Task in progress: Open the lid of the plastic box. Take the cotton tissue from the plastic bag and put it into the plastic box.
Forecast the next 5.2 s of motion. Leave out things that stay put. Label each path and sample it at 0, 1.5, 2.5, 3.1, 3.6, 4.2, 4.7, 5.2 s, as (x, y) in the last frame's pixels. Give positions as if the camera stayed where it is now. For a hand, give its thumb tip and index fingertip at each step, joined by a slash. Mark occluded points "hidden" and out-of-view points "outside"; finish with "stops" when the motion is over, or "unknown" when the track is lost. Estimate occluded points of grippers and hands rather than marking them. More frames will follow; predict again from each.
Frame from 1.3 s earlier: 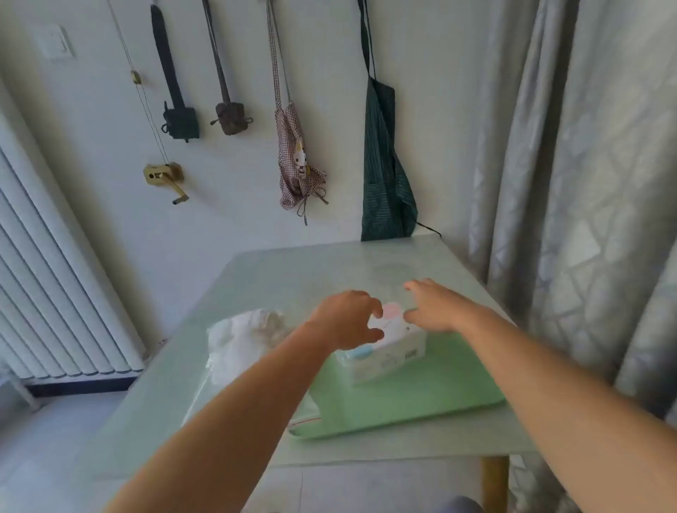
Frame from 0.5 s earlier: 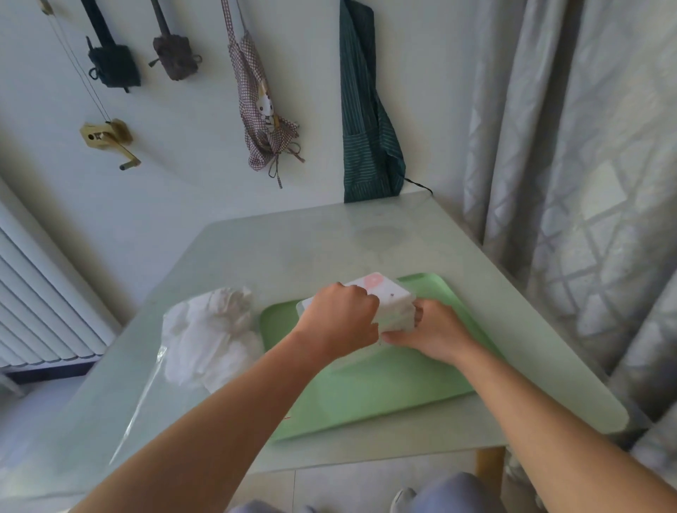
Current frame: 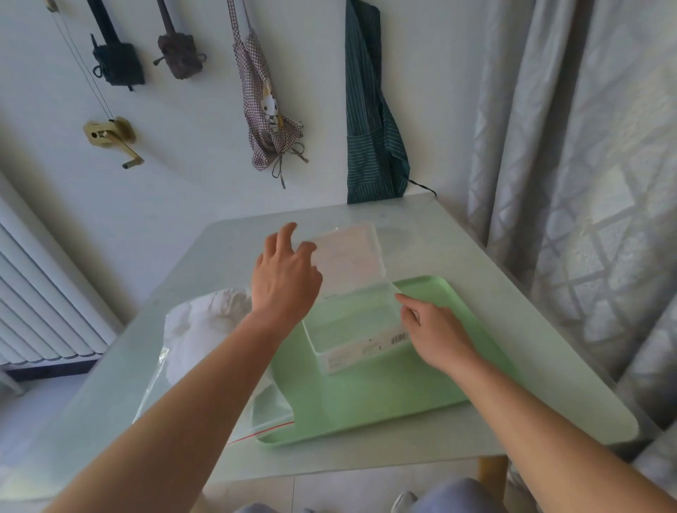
clear plastic box with hinged lid: (355, 323) (434, 315) stops
clear zip bag of cotton tissues: (206, 344) (206, 344) (229, 315) (239, 324) (236, 325) (263, 328) (257, 341) (256, 344)
left hand: (311, 266)/(310, 247) (309, 337)/(315, 335) (268, 338)/(268, 340) (315, 341)/(286, 345) (296, 326)/(290, 336) (238, 289)/(232, 296) (262, 299)/(255, 311) (265, 311)/(254, 321)
right hand: (406, 305)/(395, 289) (347, 324)/(346, 328) (311, 288)/(328, 287) (299, 317)/(298, 325) (315, 324)/(316, 336) (356, 329)/(368, 331) (315, 322)/(307, 331) (315, 315)/(307, 306)

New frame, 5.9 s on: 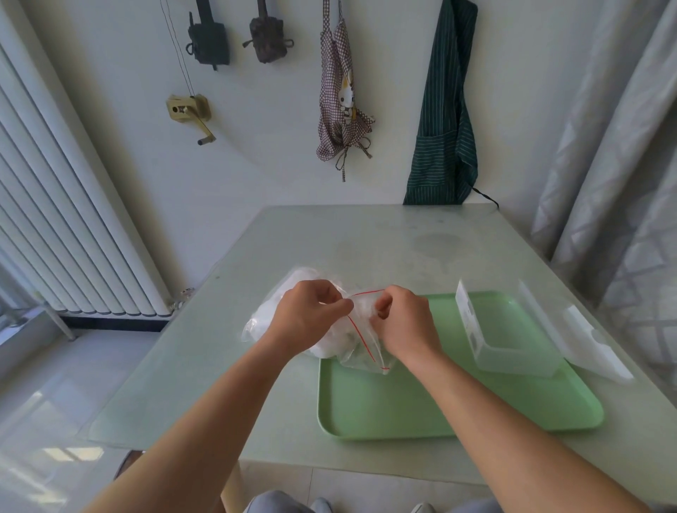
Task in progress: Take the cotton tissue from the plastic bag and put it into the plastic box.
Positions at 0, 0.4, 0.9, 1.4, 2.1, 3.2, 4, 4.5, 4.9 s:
clear zip bag of cotton tissues: (323, 336) (296, 310) (307, 314) (302, 312) (314, 317) stops
white cotton tissue: (367, 312) (390, 315) (407, 311) (410, 315) (461, 284) (520, 278) (508, 291) (503, 295) (503, 297)
left hand: (349, 303)/(340, 312) (371, 309)/(366, 289) (413, 309)/(407, 295) (391, 309)/(396, 302) (445, 292)/(426, 264) (532, 269)/(499, 249) (477, 308)/(474, 288) (479, 310)/(471, 287) (479, 289)/(476, 279)
right hand: (382, 317)/(378, 313) (413, 316)/(415, 301) (421, 302)/(410, 296) (414, 318)/(412, 299) (473, 286)/(467, 267) (514, 278)/(502, 260) (510, 292)/(499, 277) (511, 290)/(504, 281) (535, 273)/(501, 268)

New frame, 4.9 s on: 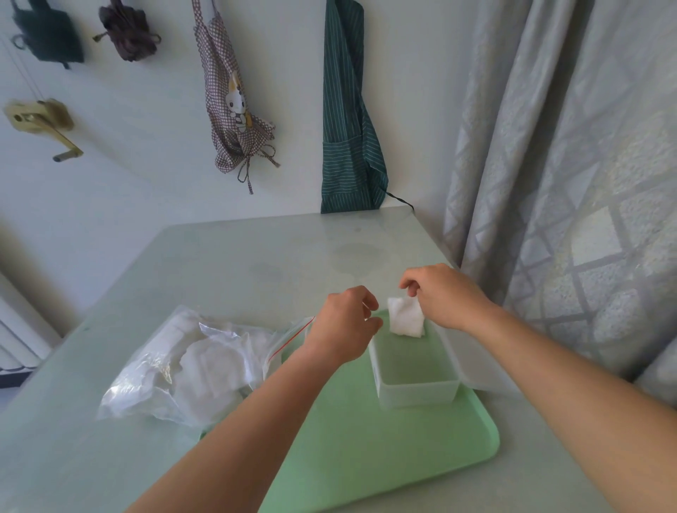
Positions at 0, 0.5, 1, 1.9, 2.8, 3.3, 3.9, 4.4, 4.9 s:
clear zip bag of cotton tissues: (199, 370) (177, 370) (214, 377) (215, 366) (193, 366) stops
white cotton tissue: hidden hidden hidden (271, 363) (344, 330) (340, 320) (343, 303) (361, 309) (417, 312)
left hand: (376, 317)/(373, 305) (261, 371)/(254, 353) (206, 347)/(213, 352) (200, 358)/(211, 357) (326, 325)/(321, 319) (310, 315)/(310, 318) (314, 306)/(320, 304) (353, 305)/(357, 305) (373, 329)/(370, 316)
right hand: (433, 290)/(401, 286) (318, 367)/(295, 380) (276, 356)/(264, 335) (276, 371)/(283, 357) (352, 305)/(341, 309) (361, 295)/(354, 303) (350, 306)/(355, 289) (360, 312)/(376, 297) (419, 304)/(417, 296)

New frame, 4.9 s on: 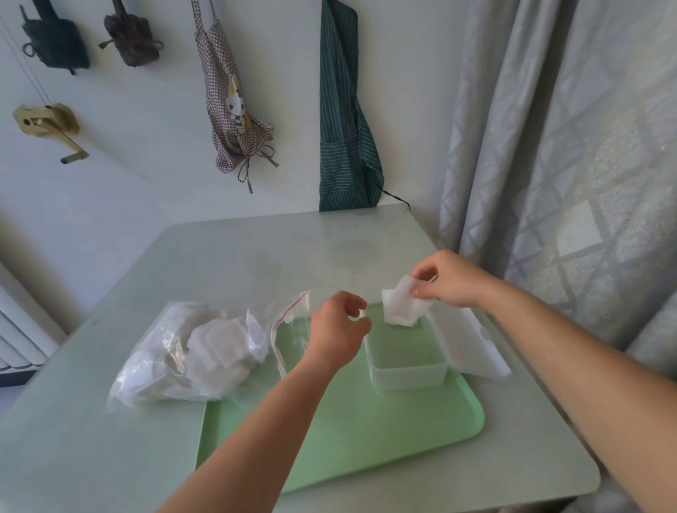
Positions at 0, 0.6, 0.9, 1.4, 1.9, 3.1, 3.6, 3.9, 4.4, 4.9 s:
clear zip bag of cotton tissues: (201, 354) (201, 354) (201, 354) (185, 359) (216, 359) (220, 355) (195, 357) stops
white cotton tissue: (408, 301) (401, 310) (396, 313) (396, 313) (396, 313) (396, 313) hidden hidden hidden hidden
white cotton tissue: hidden hidden hidden hidden hidden (302, 353) (358, 332) (367, 317) (374, 301) (412, 307)
white cotton tissue: hidden hidden hidden hidden hidden hidden hidden hidden (297, 298) (372, 341)
white cotton tissue: hidden hidden hidden hidden hidden (274, 349) (332, 324) (336, 299) (289, 280) (363, 320)
left hand: (367, 318)/(364, 306) (375, 329)/(369, 316) (341, 317)/(340, 307) (264, 345)/(257, 344) (185, 352)/(194, 349) (222, 352)/(215, 340) (315, 300)/(296, 287) (359, 307)/(323, 277) (308, 291)/(297, 274) (382, 338)/(369, 317)
right hand: (410, 294)/(408, 287) (410, 306)/(411, 294) (388, 293)/(383, 296) (278, 354)/(262, 358) (242, 352)/(246, 345) (297, 346)/(295, 338) (351, 319)/(346, 312) (360, 305)/(358, 297) (380, 300)/(375, 275) (410, 308)/(409, 284)

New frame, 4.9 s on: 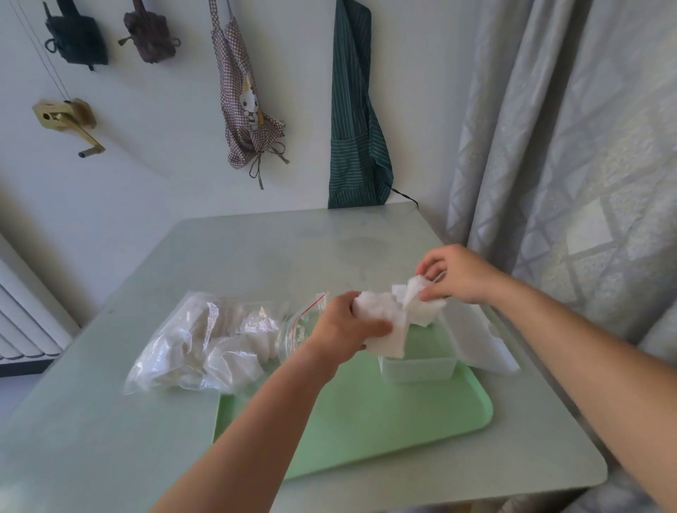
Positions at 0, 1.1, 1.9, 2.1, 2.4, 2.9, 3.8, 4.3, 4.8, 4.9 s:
white cotton tissue: (423, 301) (416, 322) hidden hidden hidden hidden hidden hidden hidden hidden
white cotton tissue: (387, 330) (377, 299) (415, 310) (414, 310) (409, 320) (409, 320) (409, 320) hidden hidden hidden
white cotton tissue: (376, 312) (352, 288) (356, 308) (358, 308) (361, 302) (355, 308) (375, 314) (407, 297) (414, 316) (415, 316)
left hand: (394, 330)/(381, 310) (356, 280)/(369, 279) (366, 304)/(357, 297) (368, 304)/(360, 296) (366, 299)/(361, 286) (335, 293)/(361, 292) (379, 302)/(397, 294) (386, 311)/(375, 304) (388, 333)/(380, 315) (385, 325)/(379, 311)
right hand: (420, 302)/(420, 279) (378, 301)/(380, 282) (434, 301)/(427, 301) (434, 297)/(421, 298) (394, 281)/(392, 272) (367, 311)/(369, 285) (371, 308)/(369, 284) (412, 291)/(401, 276) (426, 301)/(411, 291) (426, 303)/(412, 285)

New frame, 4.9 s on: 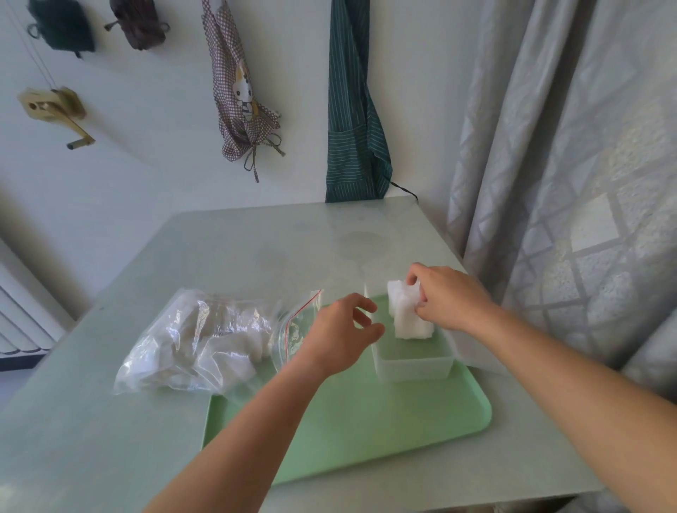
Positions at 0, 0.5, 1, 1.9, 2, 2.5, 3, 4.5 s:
clear zip bag of cotton tissues: (206, 345) (189, 348) (203, 349) (200, 352) (200, 355) (182, 353) stops
white cotton tissue: (411, 314) (399, 330) stops
white cotton tissue: hidden hidden hidden (227, 362) (238, 365) (321, 311) (323, 313) (325, 296)
left hand: (381, 325)/(374, 310) (262, 346)/(255, 342) (168, 370)/(178, 370) (182, 367)/(189, 367) (186, 365)/(192, 366) (291, 327)/(278, 300) (318, 327)/(309, 299) (323, 306)/(338, 285)
right hand: (423, 301)/(409, 282) (300, 345)/(280, 360) (228, 358)/(246, 358) (237, 377)/(246, 362) (255, 369)/(262, 361) (318, 316)/(312, 298) (328, 281)/(322, 294) (330, 293)/(334, 282)

